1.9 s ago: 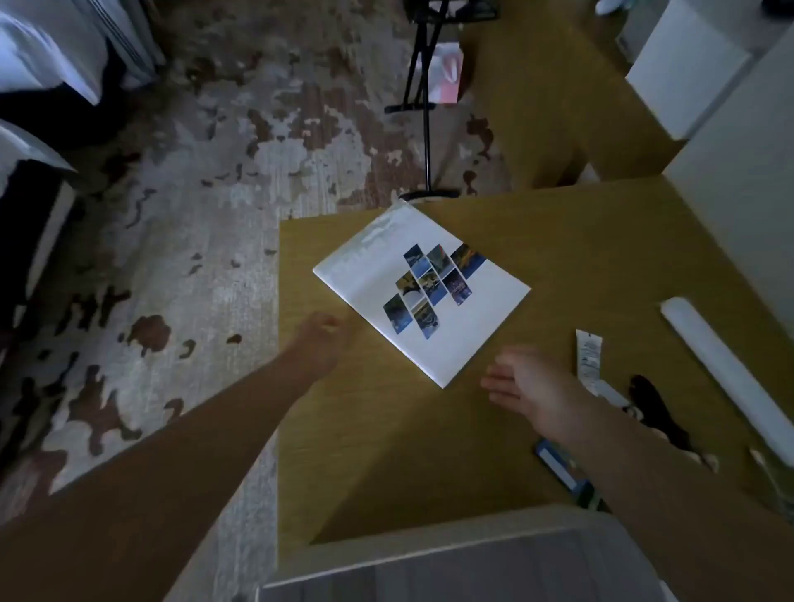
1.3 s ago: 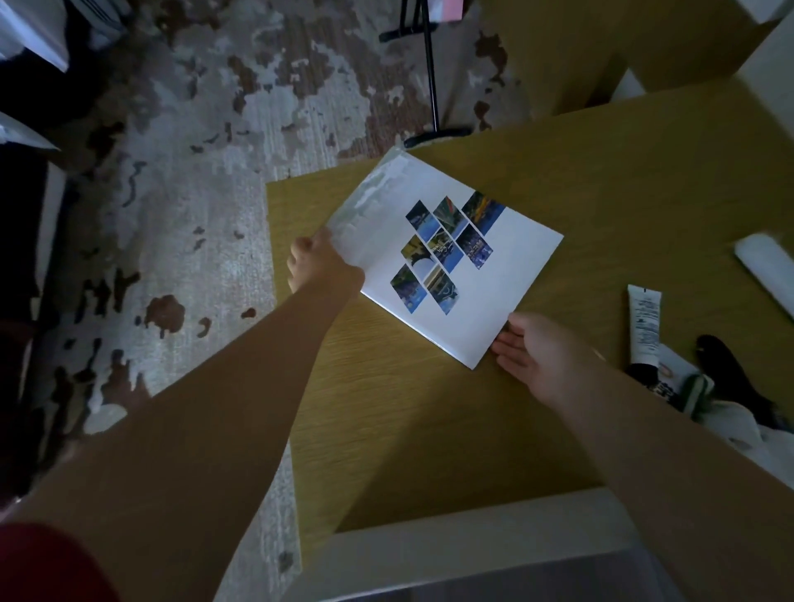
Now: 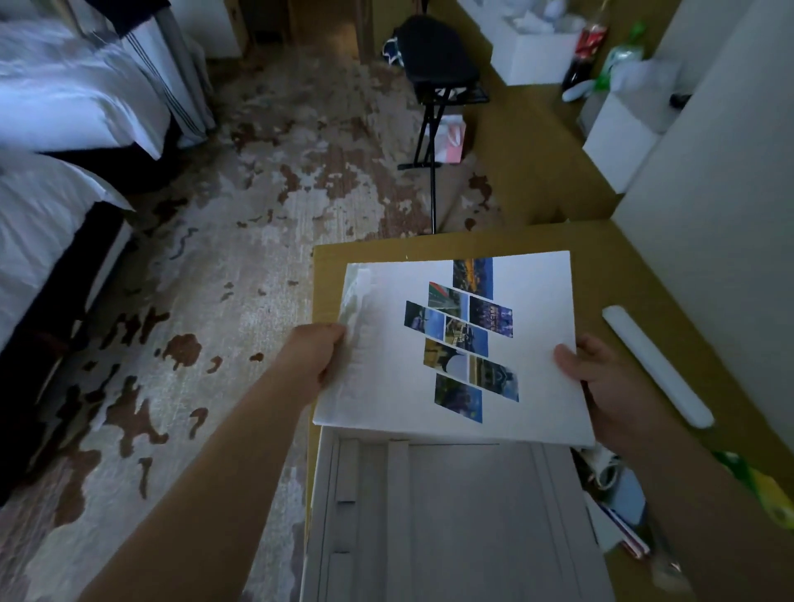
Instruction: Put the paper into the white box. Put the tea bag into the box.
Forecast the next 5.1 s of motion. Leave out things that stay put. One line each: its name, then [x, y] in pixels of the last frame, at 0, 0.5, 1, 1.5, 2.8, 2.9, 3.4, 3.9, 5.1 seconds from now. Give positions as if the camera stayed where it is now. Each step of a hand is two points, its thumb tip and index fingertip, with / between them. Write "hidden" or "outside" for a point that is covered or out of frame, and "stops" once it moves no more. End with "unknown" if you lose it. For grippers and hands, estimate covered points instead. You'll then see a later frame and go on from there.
white paper booklet with photos: [457, 348] [487, 477] [465, 523] [451, 548] [444, 518] [446, 520] [446, 500] stops
green and yellow tea bags: [757, 487] [757, 487] [757, 487] [757, 487] [757, 487] [757, 487] [757, 487] [757, 487] [767, 536]
black headphones in clear plastic bag: hidden hidden [700, 541] [700, 541] [700, 541] [700, 541] [700, 541] [734, 537] [725, 553]
left hand: [344, 329]/[354, 339] [356, 428]/[370, 442] [371, 498]/[337, 483] [382, 508]/[360, 521] [397, 496]/[388, 442] [404, 481]/[396, 440] [617, 502]/[627, 466] [700, 503]/[694, 499] [715, 553]/[694, 485]
right hand: [553, 346]/[547, 337] [594, 468]/[591, 459] [569, 521]/[567, 503] [534, 525]/[543, 514] [480, 488]/[484, 440] [498, 479]/[495, 445] outside outside [747, 509]/[792, 518]

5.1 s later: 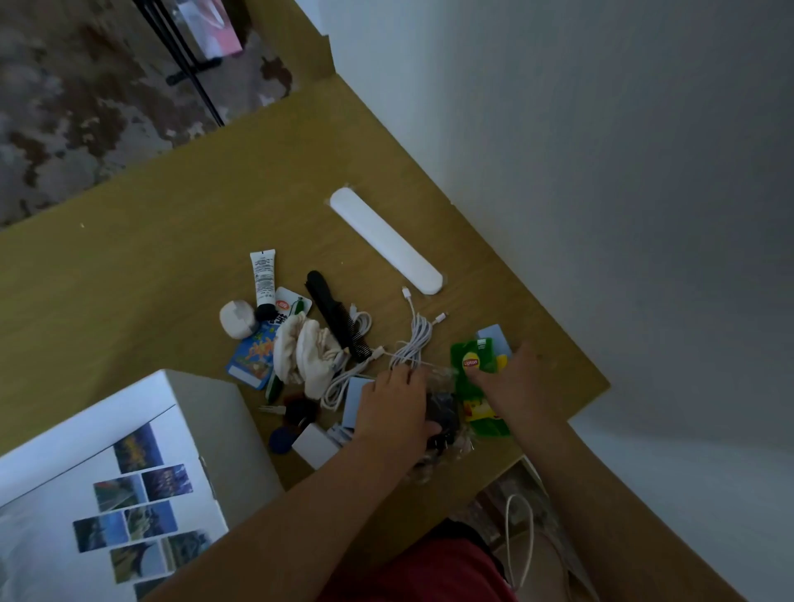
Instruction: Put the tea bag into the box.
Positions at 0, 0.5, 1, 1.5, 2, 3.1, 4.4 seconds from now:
green and yellow tea bags: [480, 382] [499, 382] [472, 352] [320, 328] [7, 520] outside outside
black headphones in clear plastic bag: [442, 420] [438, 424] [419, 427] stops
left hand: [439, 422]/[422, 361] [443, 412]/[416, 358] [453, 315]/[457, 310] [319, 300]/[330, 298] [18, 468]/[81, 464] outside outside
right hand: [465, 364]/[512, 349] [489, 365]/[514, 353] [462, 345]/[457, 314] [358, 323]/[350, 304] [66, 482]/[40, 470] outside outside

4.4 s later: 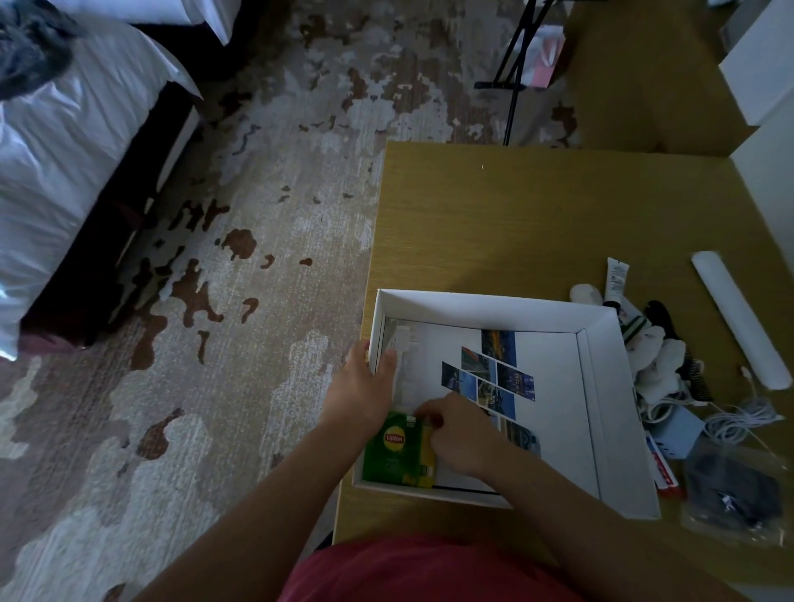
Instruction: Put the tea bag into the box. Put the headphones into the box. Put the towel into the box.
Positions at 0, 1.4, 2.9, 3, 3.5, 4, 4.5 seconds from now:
black headphones in clear plastic bag: [732, 489] [741, 493] [493, 430] [488, 438] [476, 446] stops
rolled white towel: [658, 365] [658, 365] [658, 365] [658, 365] [658, 365] [658, 365] [680, 350]
left hand: [389, 344]/[377, 340] [753, 491]/[745, 468] [403, 361]/[398, 338] [398, 380]/[393, 353] [443, 384]/[448, 358] [668, 363]/[681, 341] [711, 362]/[679, 312]
right hand: [434, 423]/[412, 411] outside [478, 409]/[474, 388] [467, 415]/[462, 396] [455, 414]/[465, 376] [728, 373]/[720, 364] [696, 383]/[694, 374]

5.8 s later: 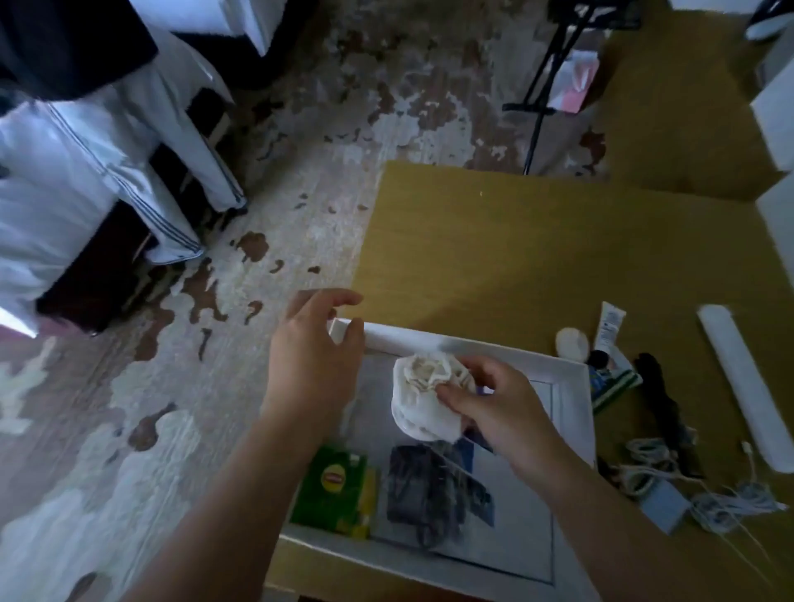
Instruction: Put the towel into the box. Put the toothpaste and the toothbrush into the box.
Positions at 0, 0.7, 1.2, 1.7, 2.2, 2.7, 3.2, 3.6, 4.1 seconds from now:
rolled white towel: [431, 395] [333, 394] [371, 429] stops
white oval earbud case: [572, 345] [572, 345] [572, 345] [574, 353] [575, 361] [577, 370] [605, 344] [640, 311] hidden
blue and white snack packet: [608, 376] [608, 376] [608, 376] [608, 376] [608, 376] [627, 364] [675, 353] [769, 314] [537, 448]
green pen-shaped toothbrush: [614, 390] [614, 390] [614, 390] [614, 390] [614, 390] [601, 391] [639, 364] [698, 326] [454, 418]
left hand: [356, 318]/[361, 294] [330, 347]/[332, 310] [429, 308]/[437, 278] [607, 331]/[611, 323] [573, 373]/[559, 352] [591, 380]/[591, 375] [649, 350]/[648, 356] [698, 292]/[701, 308] [479, 367]/[477, 385]
right hand: [436, 384]/[444, 358] [350, 404]/[363, 387] [417, 381]/[428, 353] [644, 392]/[629, 391] [641, 385]/[642, 388] [593, 381]/[607, 382] [637, 360]/[639, 356] [729, 325]/[715, 318] [541, 407]/[550, 411]

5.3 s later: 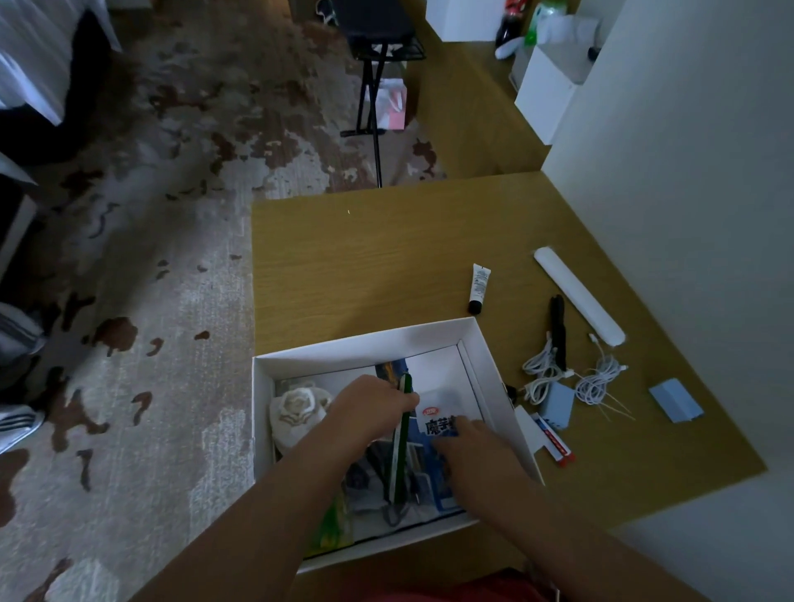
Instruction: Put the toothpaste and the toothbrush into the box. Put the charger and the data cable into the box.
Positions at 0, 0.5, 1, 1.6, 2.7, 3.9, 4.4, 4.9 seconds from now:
white oval earbud case: hidden hidden [418, 435] [425, 463] [413, 471] [437, 493] stops
blue and white snack packet: [437, 441] [455, 439] [482, 461] stops
green pen-shaped toothbrush: [401, 441] [426, 448] [447, 455] [439, 481] [440, 450] [458, 470] stops
small red and white toothpaste tubes: [552, 438] [552, 438] [552, 438] [552, 438] [552, 438] [554, 437] [548, 438] [601, 411]
white charger block: [530, 429] [530, 429] [530, 429] [530, 429] [530, 429] [530, 429] [531, 442] [569, 396]
right hand: [449, 466]/[431, 433] [464, 441]/[461, 431] [432, 437]/[438, 433] [444, 410]/[450, 425] [462, 434]/[435, 424] [551, 442]/[553, 438] [551, 440]/[548, 435] [592, 409]/[586, 415]

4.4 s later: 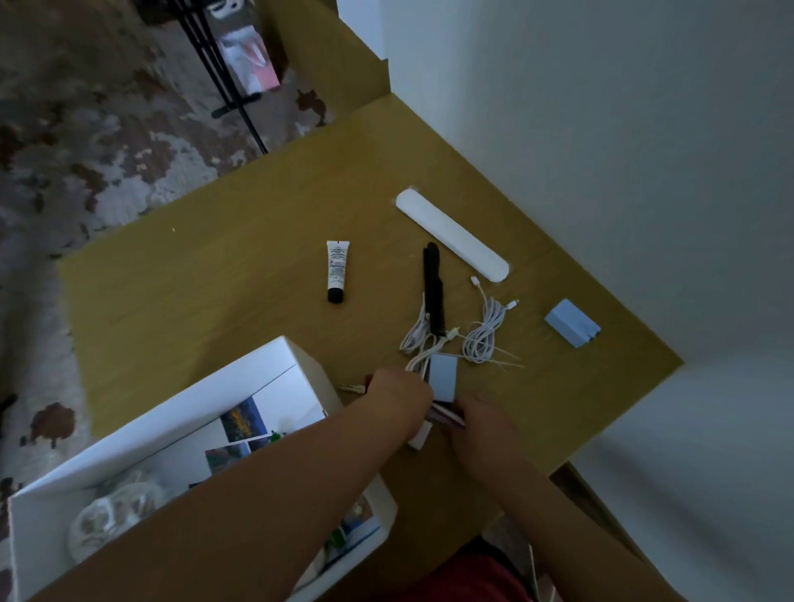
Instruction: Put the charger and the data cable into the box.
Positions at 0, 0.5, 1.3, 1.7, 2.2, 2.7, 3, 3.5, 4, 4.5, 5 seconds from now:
small red and white toothpaste tubes: [447, 415] [460, 390] [244, 456] [262, 485] [211, 494] [247, 493] [263, 489] [262, 509] [255, 519] hidden hidden
white charger block: [419, 433] [407, 395] [213, 482] hidden hidden hidden [197, 475] stops
left hand: [401, 417]/[404, 405] [405, 413]/[410, 376] [186, 485]/[187, 467] [178, 502]/[181, 472] [222, 453]/[223, 468] [261, 466]/[247, 476] [251, 474]/[258, 462] [259, 461]/[258, 447] [295, 340]/[301, 330] [430, 356]/[421, 329] [437, 351]/[419, 334]
right hand: [450, 415]/[448, 409] [454, 388]/[453, 395] [256, 442]/[268, 443] [267, 475]/[280, 470] [239, 465]/[235, 498] [262, 477]/[267, 484] [274, 475]/[288, 461] [260, 467]/[274, 463] [427, 364]/[432, 366] [431, 372]/[454, 341] [505, 315]/[509, 313]

